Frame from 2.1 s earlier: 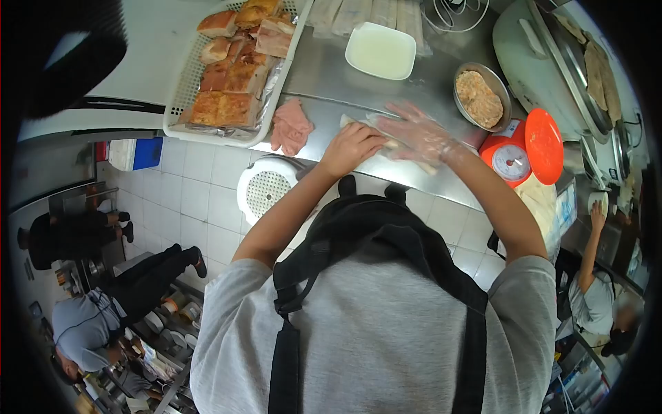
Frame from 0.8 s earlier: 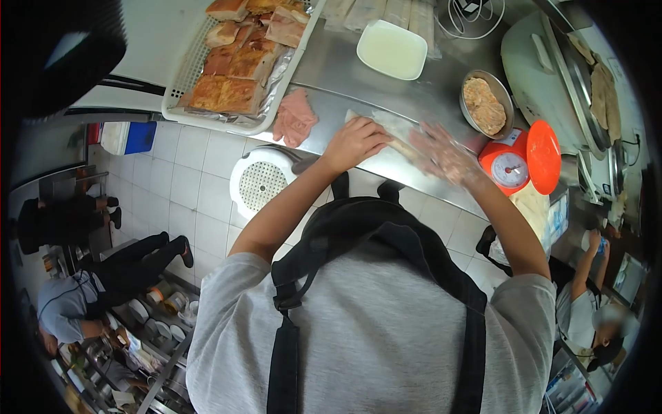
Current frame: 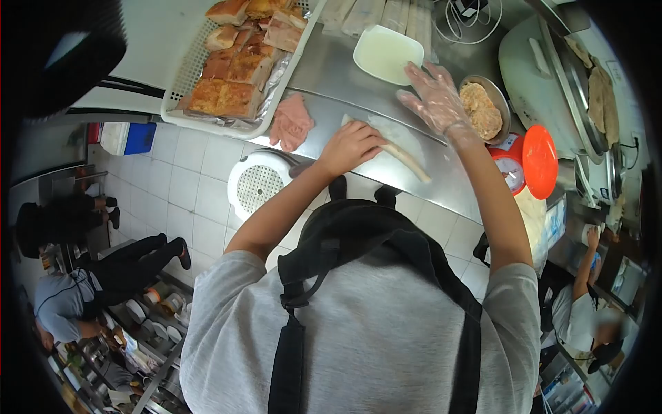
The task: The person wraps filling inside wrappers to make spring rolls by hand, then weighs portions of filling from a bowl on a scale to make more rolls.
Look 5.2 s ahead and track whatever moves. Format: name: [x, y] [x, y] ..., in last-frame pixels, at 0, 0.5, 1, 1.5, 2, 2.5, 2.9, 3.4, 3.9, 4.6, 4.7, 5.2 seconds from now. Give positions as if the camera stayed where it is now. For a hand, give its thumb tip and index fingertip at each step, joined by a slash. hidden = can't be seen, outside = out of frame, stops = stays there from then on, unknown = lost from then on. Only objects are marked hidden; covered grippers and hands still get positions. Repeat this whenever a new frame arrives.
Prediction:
long spring roll: [390, 146] [388, 145] [388, 145] [391, 147] [392, 146] [391, 137] [398, 142] [389, 139] [392, 133] [393, 127] [393, 126] [398, 125]
white square bowl: [388, 54] [390, 56] [371, 71] stops
left hand: [380, 152]/[383, 142] [363, 63]/[353, 50] [337, 82]/[325, 64] [382, 158]/[394, 151] [386, 154]/[396, 143] [390, 143]/[401, 126] [392, 141]/[403, 125] [382, 144]/[397, 122] [386, 133]/[396, 122] [390, 133]/[405, 114] [390, 133]/[405, 113] [396, 127]/[408, 113]
right hand: [402, 95]/[409, 67] [402, 100]/[408, 82] [427, 154]/[413, 138] [433, 168]/[415, 155] [441, 179]/[424, 161] [397, 155]/[403, 143] [426, 177]/[435, 160] [404, 150]/[404, 139] [401, 149]/[403, 135] [402, 141]/[401, 129] [403, 139]/[403, 127] [408, 142]/[409, 132]

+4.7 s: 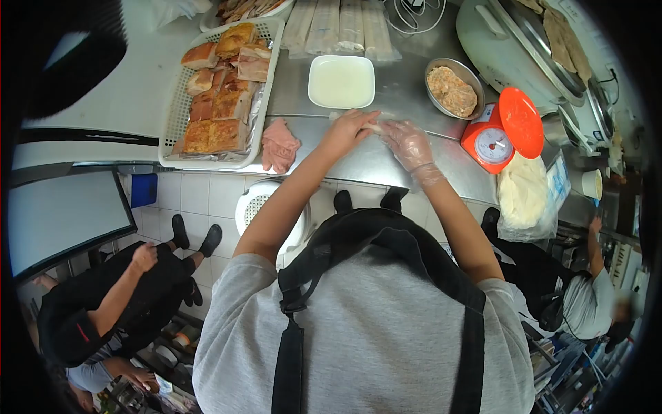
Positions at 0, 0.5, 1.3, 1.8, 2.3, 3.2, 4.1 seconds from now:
long spring roll: [372, 127] [377, 125] [393, 123] [407, 91] [407, 93] [415, 100] [368, 128]
left hand: [371, 134]/[380, 112] [375, 128]/[383, 112] [424, 135]/[429, 117] [428, 91]/[425, 87] [423, 98]/[421, 101] [436, 109]/[439, 103] [351, 92]/[349, 107]
right hand: [384, 137]/[381, 125] [389, 138]/[388, 129] [407, 129]/[410, 114] [437, 120]/[441, 99] [411, 124]/[415, 96] [433, 115]/[431, 100] [368, 139]/[377, 112]

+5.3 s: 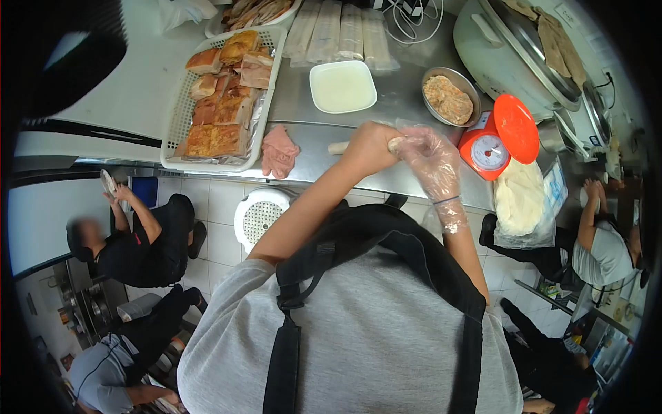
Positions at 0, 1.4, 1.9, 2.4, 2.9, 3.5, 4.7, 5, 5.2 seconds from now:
long spring roll: [366, 147] [393, 143] [378, 139] [331, 142] [328, 150] [306, 116] stops
thin round wrapper: hidden hidden hidden hidden [530, 196] [535, 194] [504, 190] [427, 162] [417, 160]
left hand: [407, 153]/[401, 145] [416, 155]/[412, 151] [395, 150]/[381, 149] [317, 101]/[319, 119] [290, 98]/[293, 110] [334, 61]/[314, 55] [467, 136]/[467, 154] [384, 153]/[380, 136] [412, 161]/[422, 142]
right hand: [398, 143]/[401, 141] [398, 162]/[402, 141] [377, 162]/[384, 142] [323, 156]/[327, 127] [355, 181]/[358, 169] [519, 200]/[523, 198] [531, 193]/[520, 185] [470, 188]/[468, 184] [448, 184]/[455, 179]

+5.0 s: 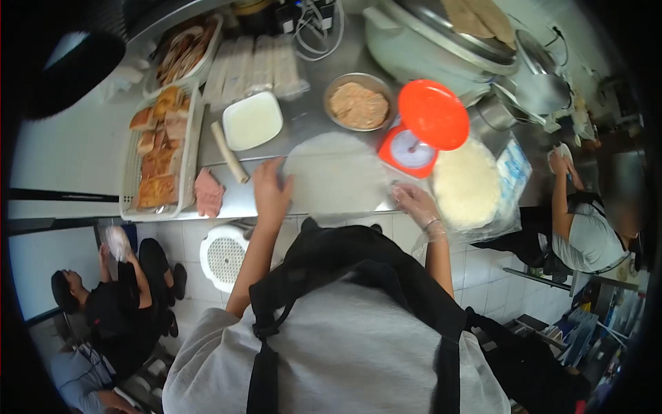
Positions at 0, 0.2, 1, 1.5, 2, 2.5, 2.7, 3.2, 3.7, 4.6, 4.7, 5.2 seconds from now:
thin round wrapper: [337, 176] [332, 176] [324, 168] stops
portion of meat filling: hidden hidden hidden hidden hidden hidden hidden [367, 105] [367, 105] [437, 107] [436, 107] [441, 114]
left hand: [291, 177]/[283, 162] [324, 179]/[329, 157] [336, 107]/[326, 111] [340, 114]/[344, 119] [340, 110]/[347, 118] [346, 112]/[350, 118] [345, 110]/[351, 115] [347, 110]/[351, 115] [346, 107]/[350, 110] [303, 178]/[313, 163] [303, 180]/[313, 166] [302, 182]/[313, 170]
right hand: [393, 191]/[396, 188] [371, 192]/[382, 185] [357, 116]/[378, 104] [357, 120]/[366, 118] [364, 116]/[369, 116] [363, 113]/[366, 111] [364, 117]/[368, 114] [364, 118]/[369, 114] [355, 113]/[366, 109] [429, 99]/[437, 100] [428, 98]/[437, 98] [445, 80]/[452, 81]

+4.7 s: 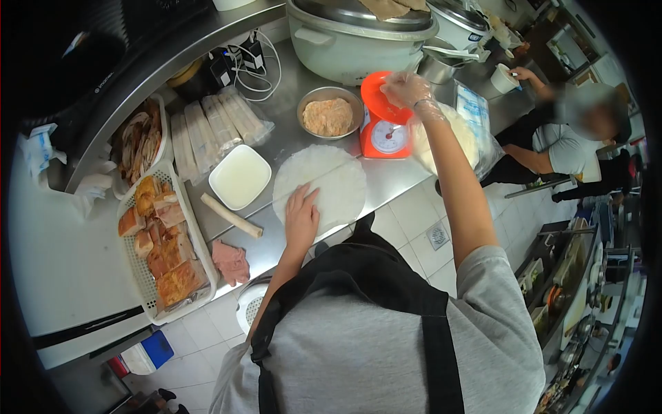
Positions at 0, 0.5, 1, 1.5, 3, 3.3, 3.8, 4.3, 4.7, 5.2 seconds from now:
portion of meat filling: [393, 91] [400, 95] [400, 95] [400, 95] [391, 95] [389, 106] [390, 108] [436, 100] [406, 98] [311, 180]
left hand: [313, 207]/[316, 190] [313, 209]/[317, 194] [314, 206]/[314, 189] [352, 227]/[356, 212] [303, 216]/[305, 201] [305, 215]/[307, 201] [360, 131]/[357, 119] [338, 150]/[332, 140] [313, 195]/[310, 180] [295, 216]/[292, 198]
right hand: [384, 87]/[390, 84] [393, 66]/[397, 63] [440, 76]/[437, 76] [454, 102]/[446, 95] [379, 100]/[390, 84] [377, 103]/[385, 101] [381, 86]/[377, 95] [449, 79]/[425, 72] [410, 80]/[391, 75] [305, 200]/[296, 172]

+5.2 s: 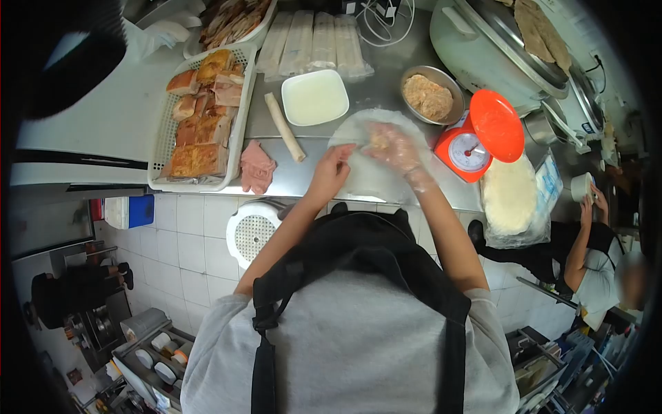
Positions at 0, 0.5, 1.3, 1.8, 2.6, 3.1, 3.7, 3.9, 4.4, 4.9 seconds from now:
portion of meat filling: [380, 142] [370, 145] [369, 143] [368, 145] [364, 146] [371, 145] [362, 145] [359, 145] [358, 147] [368, 147]
left hand: [345, 164]/[353, 145] [367, 155]/[375, 140] [358, 146]/[362, 133] [353, 150]/[360, 137] [352, 151]/[357, 136] [354, 152]/[358, 137] [355, 145]/[356, 139] [350, 145]/[353, 138] [350, 152]/[355, 135] [354, 152]/[358, 135]
right hand: [363, 155]/[371, 126] [361, 156]/[362, 134] [356, 152]/[358, 134] [372, 150]/[374, 134] [359, 151]/[362, 135] [376, 157]/[374, 135] [357, 151]/[368, 134] [352, 156]/[359, 136] [358, 158]/[358, 140] [374, 158]/[373, 142]

